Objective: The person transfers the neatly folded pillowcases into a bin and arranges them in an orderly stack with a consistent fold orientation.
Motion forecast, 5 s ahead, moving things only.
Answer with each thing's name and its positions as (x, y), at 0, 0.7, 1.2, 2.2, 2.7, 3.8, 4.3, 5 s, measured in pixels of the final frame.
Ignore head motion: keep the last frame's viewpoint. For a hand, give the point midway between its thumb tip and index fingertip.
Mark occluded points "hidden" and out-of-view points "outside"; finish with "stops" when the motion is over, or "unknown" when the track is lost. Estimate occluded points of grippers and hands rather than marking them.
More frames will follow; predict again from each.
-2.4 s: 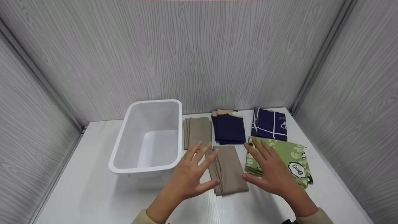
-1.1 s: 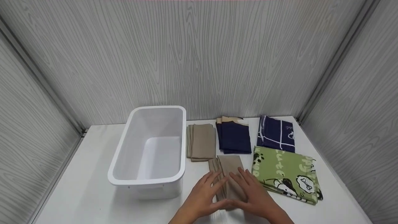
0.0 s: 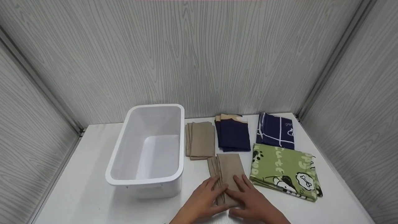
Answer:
left hand: (226, 191) (223, 191) (215, 172) (202, 165) (203, 166) (204, 164) (204, 164) (208, 164)
right hand: (224, 195) (224, 198) (232, 181) (248, 167) (247, 166) (253, 164) (255, 163) (253, 166)

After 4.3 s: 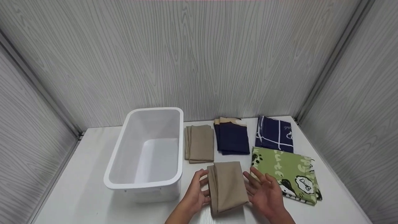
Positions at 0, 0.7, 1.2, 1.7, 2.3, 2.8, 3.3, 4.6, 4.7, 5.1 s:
left hand: (203, 167) (207, 168) (208, 167) (214, 169) (220, 178) (218, 181) (216, 181) (216, 172) stops
right hand: (254, 167) (252, 169) (249, 169) (245, 171) (238, 180) (237, 182) (237, 182) (238, 175) (238, 174) unknown

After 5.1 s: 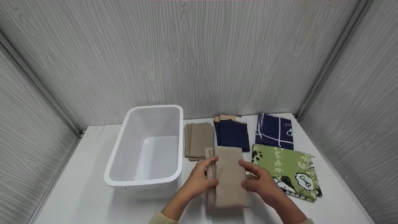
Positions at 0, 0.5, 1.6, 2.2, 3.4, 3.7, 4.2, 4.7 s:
folded beige pillowcase: (227, 177) (227, 174) (222, 164) (213, 159) (194, 150) (187, 148) (178, 144) (170, 145)
left hand: (215, 166) (215, 163) (209, 152) (201, 148) (180, 140) (174, 137) (166, 133) (158, 133)

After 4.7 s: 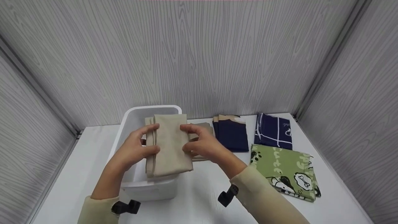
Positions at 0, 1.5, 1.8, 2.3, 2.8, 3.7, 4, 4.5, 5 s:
folded beige pillowcase: (169, 146) (154, 148) (154, 148) (153, 147) (153, 148) (154, 145) (153, 145) (151, 145) (156, 162)
left hand: (156, 134) (144, 135) (142, 136) (142, 135) (142, 135) (143, 133) (143, 133) (142, 133) (139, 130)
right hand: (178, 135) (163, 138) (162, 138) (162, 137) (162, 138) (163, 136) (163, 136) (162, 135) (167, 132)

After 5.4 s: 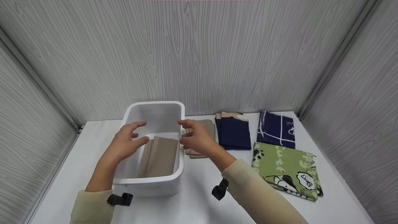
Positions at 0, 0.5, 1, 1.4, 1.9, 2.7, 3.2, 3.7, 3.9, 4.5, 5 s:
green cartoon-print pillowcase: (286, 170) (286, 170) (286, 170) (286, 170) (286, 170) (286, 170) (285, 171) (280, 176) (280, 176) (274, 177) (266, 181)
left hand: (144, 128) (170, 135) (214, 161) (230, 172) (244, 176) (261, 185) (256, 191) (252, 196) (252, 199) (242, 185) (242, 184)
right hand: (176, 128) (199, 134) (233, 149) (254, 157) (266, 165) (277, 168) (273, 172) (268, 177) (267, 175) (277, 162) (279, 171)

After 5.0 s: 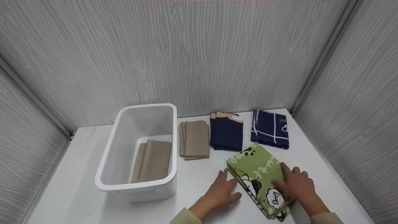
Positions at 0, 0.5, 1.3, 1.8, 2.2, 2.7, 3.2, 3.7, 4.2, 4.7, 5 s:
green cartoon-print pillowcase: (261, 179) (254, 180) (244, 178) (242, 172) (239, 167) (239, 167) (239, 164) (240, 160) (239, 165) stops
left hand: (237, 184) (239, 181) (219, 160) (217, 158) (210, 157) (213, 162) (214, 160) (212, 157) (212, 156) (212, 150) (213, 148)
right hand: (274, 168) (269, 174) (259, 167) (251, 158) (258, 156) (257, 166) (258, 160) (259, 155) (257, 164) (256, 157) (254, 154)

